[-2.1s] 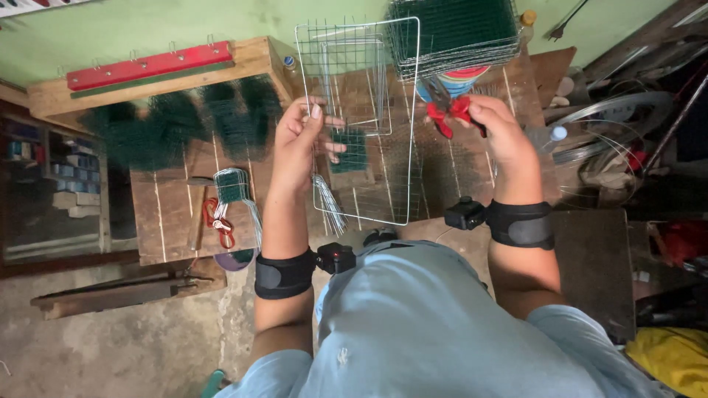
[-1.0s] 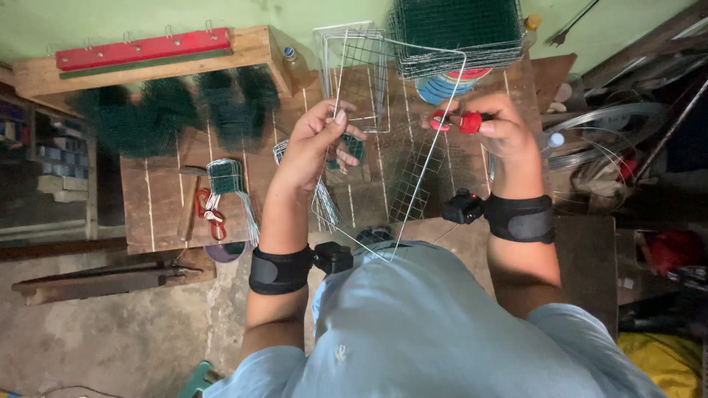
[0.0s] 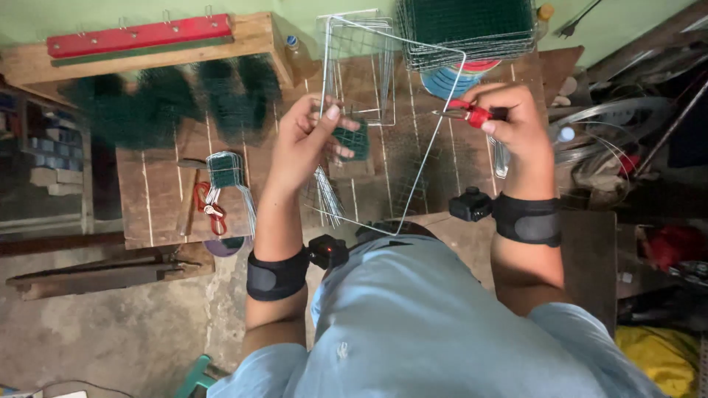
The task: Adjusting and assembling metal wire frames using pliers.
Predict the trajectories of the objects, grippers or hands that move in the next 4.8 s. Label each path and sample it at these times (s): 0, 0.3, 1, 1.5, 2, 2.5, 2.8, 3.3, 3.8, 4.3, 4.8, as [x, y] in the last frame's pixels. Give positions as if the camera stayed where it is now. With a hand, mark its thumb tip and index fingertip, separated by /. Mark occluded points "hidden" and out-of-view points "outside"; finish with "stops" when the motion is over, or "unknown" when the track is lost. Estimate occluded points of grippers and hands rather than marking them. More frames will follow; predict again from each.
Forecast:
wire frame with mesh panel: [378, 127] [370, 114] [359, 112] [366, 114] [363, 118] [367, 114] [376, 118] [366, 124] [365, 126] [362, 116] [332, 70]
red-handled pliers: [466, 113] [460, 101] [455, 124] [448, 141] [451, 138] [454, 140] [449, 143] [440, 142] [440, 137] [447, 130] [469, 93]
left hand: [334, 111]/[339, 105] [327, 111]/[331, 104] [307, 105]/[312, 98] [313, 106]/[320, 98] [314, 108]/[320, 101] [318, 102]/[325, 96] [328, 105]/[334, 98] [320, 109]/[326, 104] [316, 111]/[324, 106] [315, 108]/[320, 102] [311, 107]/[292, 89]
right hand: [483, 127]/[478, 120] [468, 113]/[475, 116] [481, 141]/[473, 146] [472, 156]/[453, 147] [471, 152]/[458, 142] [475, 158]/[463, 150] [463, 164]/[456, 153] [445, 166]/[443, 147] [452, 157]/[447, 140] [447, 149]/[452, 137] [497, 103]/[462, 98]

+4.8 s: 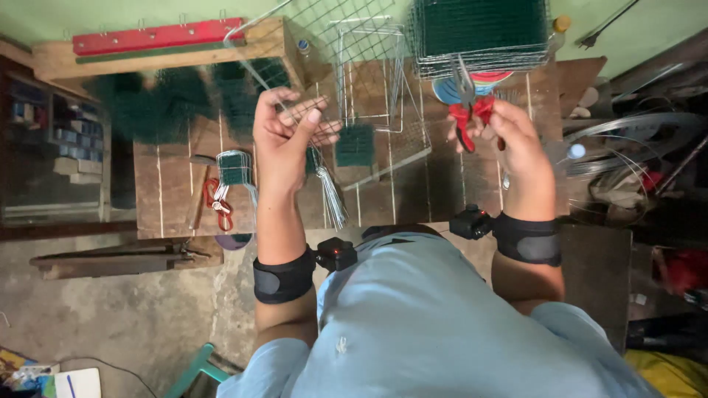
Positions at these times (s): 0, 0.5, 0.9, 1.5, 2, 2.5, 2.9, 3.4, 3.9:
wire frame with mesh panel: [334, 77] [326, 59] [328, 55] [327, 62] [331, 58] [335, 56] [326, 59] [349, 108] [355, 106]
red-handled pliers: [470, 104] [457, 86] [459, 85] [442, 86] [438, 87] [430, 78] [459, 71] [464, 115] [451, 117]
left hand: [313, 112]/[295, 94] [306, 102]/[300, 80] [308, 104]/[302, 84] [316, 111]/[317, 94] [317, 100]/[313, 79] [320, 91]/[318, 75] [308, 96]/[303, 81] [302, 96]/[300, 76] [308, 92]/[310, 70]
right hand: [497, 116]/[464, 108] [455, 108]/[463, 103] [456, 108]/[464, 102] [446, 109]/[449, 107] [432, 105]/[440, 99] [429, 107]/[440, 90] [462, 86]/[453, 79] [484, 118]/[475, 130] [476, 122]/[447, 119]

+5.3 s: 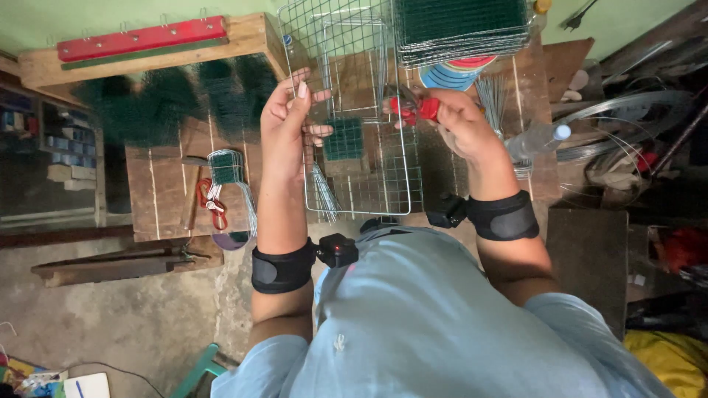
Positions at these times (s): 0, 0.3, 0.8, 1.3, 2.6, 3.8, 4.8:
wire frame with mesh panel: [347, 108] [350, 108] [346, 109] [349, 107] [335, 88] [352, 94] [341, 93]
red-handled pliers: [412, 107] [411, 109] [421, 116] [433, 121] [440, 132] [424, 137] [419, 135]
left hand: [300, 88]/[306, 72] [303, 88]/[309, 73] [303, 92]/[302, 75] [304, 98]/[302, 79] [277, 82]/[275, 63] [299, 82]/[303, 66] [288, 88]/[289, 72]
right hand: [445, 109]/[409, 95] [443, 113]/[403, 97] [444, 118]/[414, 124] [449, 127]/[436, 133] [461, 137]/[446, 140] [455, 132]/[421, 140] [444, 141]/[427, 146]

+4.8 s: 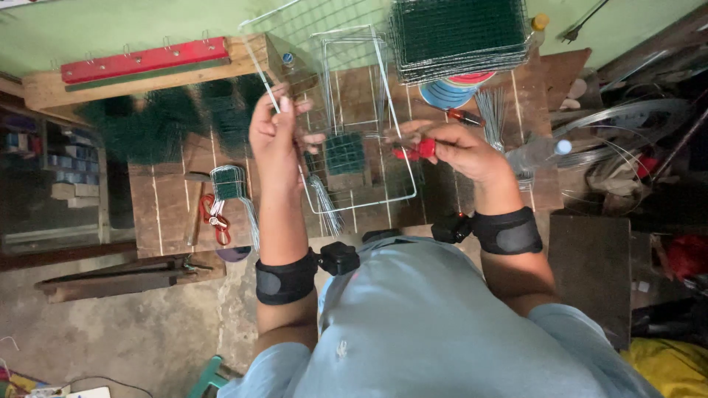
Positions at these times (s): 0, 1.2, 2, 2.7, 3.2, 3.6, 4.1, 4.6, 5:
wire frame with mesh panel: [337, 106] [372, 95] [340, 76] [365, 82] [382, 111] [417, 131] [428, 148] [400, 120] [396, 121]
red-handled pliers: [414, 147] [438, 138] [442, 138] [427, 159] [433, 155] stops
left hand: [285, 103]/[286, 88] [337, 140]/[329, 107] [316, 118]/[305, 99] [338, 122]/[338, 111] [340, 133]/[344, 124] [362, 148]/[368, 141] [378, 157]/[381, 145] [321, 129]/[324, 120] [312, 131]/[317, 125]
right hand: [439, 151]/[423, 157] [459, 153]/[446, 147] [453, 144]/[447, 151] [430, 173]/[432, 167] [447, 132]/[447, 127] [488, 73]/[473, 70] [468, 103]/[461, 103] [488, 80]/[480, 74] [489, 79]/[479, 76]

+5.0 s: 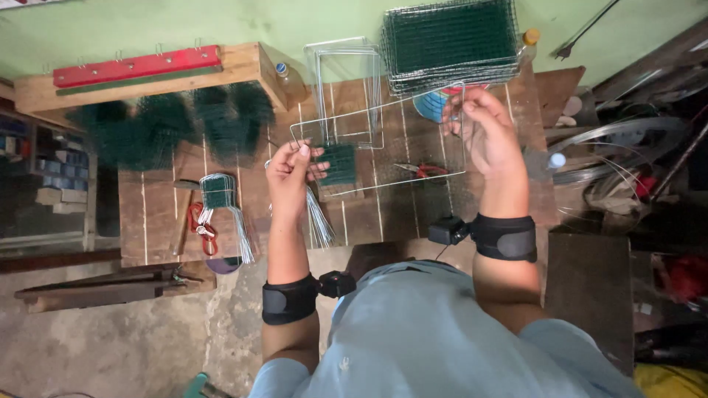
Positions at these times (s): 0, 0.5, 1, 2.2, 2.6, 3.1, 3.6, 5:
wire frame with mesh panel: [383, 142] [384, 148] [384, 149] [380, 133] [382, 130] [395, 128] [388, 135] [387, 131]
left hand: [303, 149]/[308, 143] [304, 152]/[310, 145] [301, 146]/[307, 139] [299, 137]/[302, 127] [300, 138]/[302, 127] [319, 141]/[323, 130] [302, 136]/[306, 124] [302, 139]/[305, 129]
right hand: [470, 105]/[461, 102] [471, 104]/[458, 93] [472, 109]/[459, 109] [459, 87]/[465, 75] [469, 86]/[473, 76] [491, 76]/[495, 69] [493, 90]/[488, 82] [477, 96]/[480, 81]

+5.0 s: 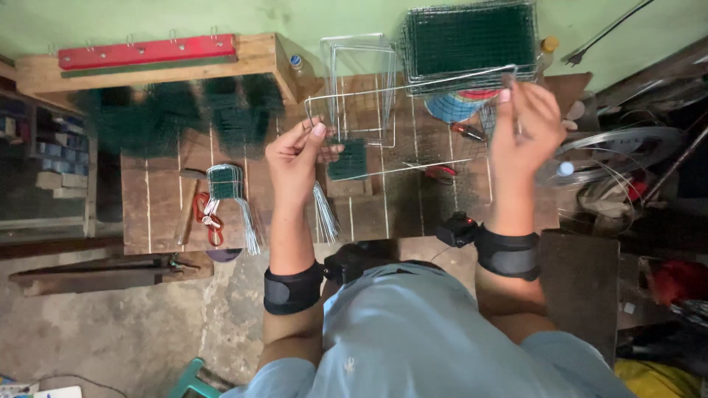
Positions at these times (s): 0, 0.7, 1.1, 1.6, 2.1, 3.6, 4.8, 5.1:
wire frame with mesh panel: [409, 125] [390, 123] [395, 111] [382, 105] [391, 119] [401, 131] [387, 117] [385, 119]
left hand: [319, 129]/[322, 119] [303, 121]/[305, 109] [299, 105]/[302, 93] [284, 109]/[287, 96] [293, 121]/[295, 107] [307, 125]/[312, 114] [285, 125]/[291, 117] [279, 125]/[285, 117]
right hand: [507, 94]/[511, 78] [485, 93]/[483, 89] [506, 73]/[500, 78] [486, 91]/[479, 90] [498, 94]/[484, 90] [496, 104]/[495, 105] [490, 103]/[482, 93] [490, 102]/[489, 96]

